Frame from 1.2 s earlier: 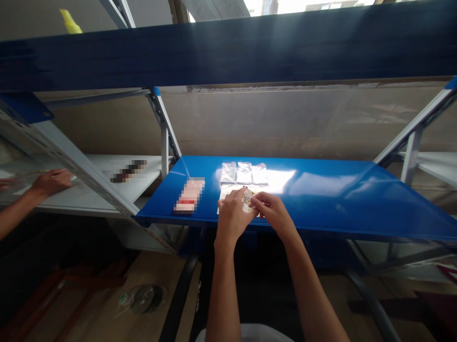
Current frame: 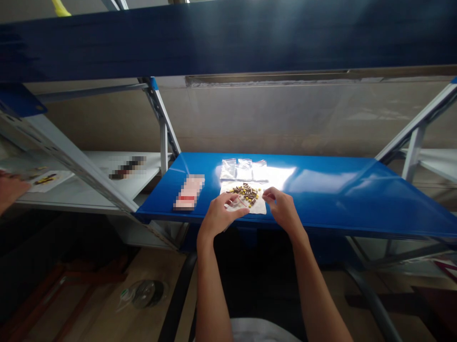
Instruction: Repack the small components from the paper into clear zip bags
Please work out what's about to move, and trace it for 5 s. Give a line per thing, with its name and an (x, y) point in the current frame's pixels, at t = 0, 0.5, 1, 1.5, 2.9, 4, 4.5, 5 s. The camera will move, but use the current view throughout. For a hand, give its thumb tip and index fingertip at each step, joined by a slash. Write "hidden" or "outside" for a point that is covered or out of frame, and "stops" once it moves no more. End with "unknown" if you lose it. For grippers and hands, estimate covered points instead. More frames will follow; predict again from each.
right hand: (264, 197)/(262, 199) (248, 201)/(241, 201) (255, 202)/(251, 201) (258, 198)/(255, 198) (261, 200)/(258, 201) (256, 203)/(251, 203) (255, 197)/(254, 199) (244, 201)/(239, 203)

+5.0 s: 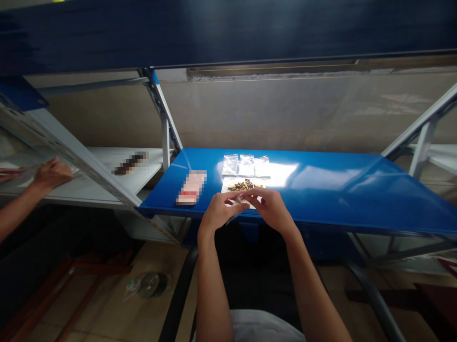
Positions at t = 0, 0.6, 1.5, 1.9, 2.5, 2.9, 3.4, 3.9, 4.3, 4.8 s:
clear zip bag: (235, 205) (233, 202) (234, 203) (232, 203) (232, 205) (228, 201) (227, 201) (232, 207) (240, 202) (255, 202)
left hand: (251, 204)/(249, 192) (243, 199)/(238, 186) (244, 199)/(243, 186) (241, 198)/(239, 186) (244, 199)/(243, 187) (238, 197)/(234, 186) (236, 199)/(232, 187) (244, 201)/(240, 188) (243, 198)/(240, 183) (251, 191)/(250, 192)
right hand: (246, 196)/(241, 198) (253, 202)/(251, 203) (249, 188)/(244, 189) (255, 196)/(252, 197) (240, 190)/(236, 194) (245, 200)/(241, 202) (248, 191)/(246, 196) (238, 196)/(234, 198) (251, 197)/(248, 200) (264, 189)/(268, 189)

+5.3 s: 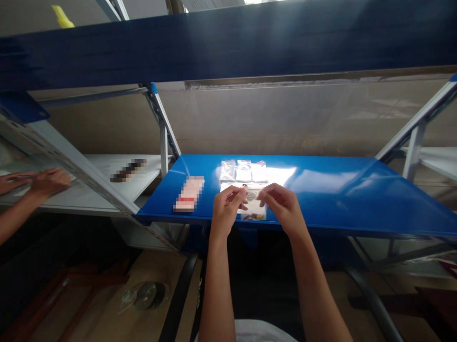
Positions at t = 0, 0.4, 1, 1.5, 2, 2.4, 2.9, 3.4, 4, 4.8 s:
clear zip bag: hidden hidden hidden (294, 205) (294, 202) (288, 202) (284, 201) stops
clear zip bag: (259, 172) (259, 172) (259, 172) (259, 172) (259, 172) (259, 172) (262, 170) (261, 181) (264, 208) (243, 200)
left hand: (248, 190)/(249, 194) (252, 195)/(252, 196) (263, 197)/(263, 199) (284, 194)/(289, 194) (276, 199)/(279, 192) (266, 191)/(271, 189) (257, 179)/(255, 174) (259, 173)/(255, 169) (258, 209)/(258, 196) (252, 203)/(244, 188)
right hand: (261, 193)/(262, 198) (257, 198)/(257, 202) (265, 201)/(264, 204) (291, 196)/(288, 193) (287, 199)/(287, 191) (286, 195)/(284, 193) (268, 176)/(268, 173) (269, 187)/(266, 186) (267, 195)/(271, 199) (247, 197)/(249, 207)

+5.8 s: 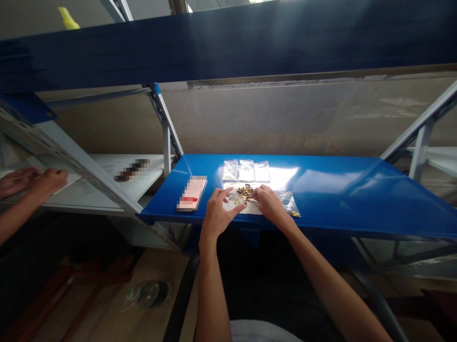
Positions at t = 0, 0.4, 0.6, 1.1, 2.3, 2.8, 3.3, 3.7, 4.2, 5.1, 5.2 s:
clear zip bag: (234, 200) (237, 201) (236, 202) (235, 204) (232, 206) (233, 213) (228, 212) (232, 212) stops
left hand: (244, 205)/(235, 188) (248, 206)/(240, 190) (250, 206)/(243, 191) (249, 203)/(244, 196) (244, 210)/(240, 197) (246, 209)/(241, 197) (240, 206)/(235, 196) (245, 208)/(240, 198) (242, 207)/(238, 196) (245, 208)/(240, 196) (247, 208)/(243, 196)
right hand: (257, 196)/(254, 198) (251, 194)/(248, 196) (244, 196)/(241, 198) (243, 195)/(243, 202) (253, 194)/(250, 196) (243, 198)/(239, 199) (246, 203)/(244, 205) (244, 198)/(242, 201) (248, 196)/(245, 198) (241, 200)/(237, 202) (240, 199)/(235, 202)

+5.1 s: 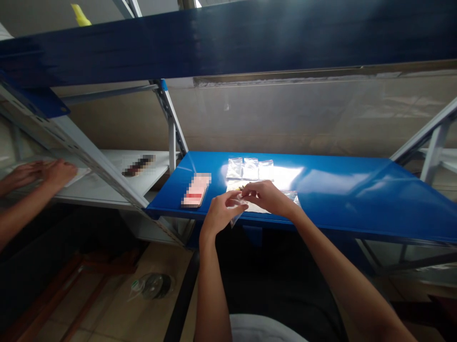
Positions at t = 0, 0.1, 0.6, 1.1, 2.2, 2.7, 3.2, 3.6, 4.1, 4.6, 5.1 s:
clear zip bag: (236, 209) (238, 210) (237, 208) (240, 206) (238, 205) (230, 204) (223, 206) (227, 206) (223, 206) stops
left hand: (249, 206)/(245, 193) (251, 206)/(247, 193) (249, 205)/(243, 192) (254, 207)/(250, 193) (251, 205)/(247, 192) (240, 201)/(233, 191) (233, 201)/(227, 192) (237, 203)/(233, 192) (233, 202)/(228, 191) stops
right hand: (245, 197)/(242, 199) (244, 197)/(239, 200) (265, 197)/(262, 198) (255, 194)/(253, 197) (250, 191)/(247, 195) (246, 194)/(242, 196) (246, 197)/(244, 200) (237, 193)/(234, 196) (243, 198)/(240, 202) (244, 198)/(240, 199) (245, 194)/(242, 196)

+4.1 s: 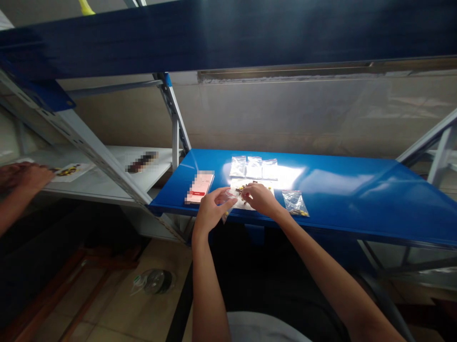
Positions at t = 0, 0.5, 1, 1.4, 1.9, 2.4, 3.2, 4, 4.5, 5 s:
clear zip bag: (227, 203) (226, 204) (226, 203) (232, 204) (227, 204) (225, 205) (232, 203) (230, 203) (240, 198) (248, 202)
left hand: (237, 199)/(232, 189) (236, 199)/(232, 190) (236, 199)/(232, 190) (244, 200)/(241, 191) (237, 200)/(234, 190) (234, 200)/(231, 191) (241, 200)/(237, 188) (240, 200)/(234, 188) (247, 189)/(239, 180) (246, 194)/(241, 190)
right hand: (247, 196)/(243, 200) (248, 196)/(244, 197) (249, 192)/(245, 194) (239, 192)/(237, 196) (247, 192)/(244, 196) (243, 192)/(244, 196) (245, 188)/(242, 192) (246, 192)/(243, 194) (239, 199)/(239, 186) (253, 192)/(251, 198)

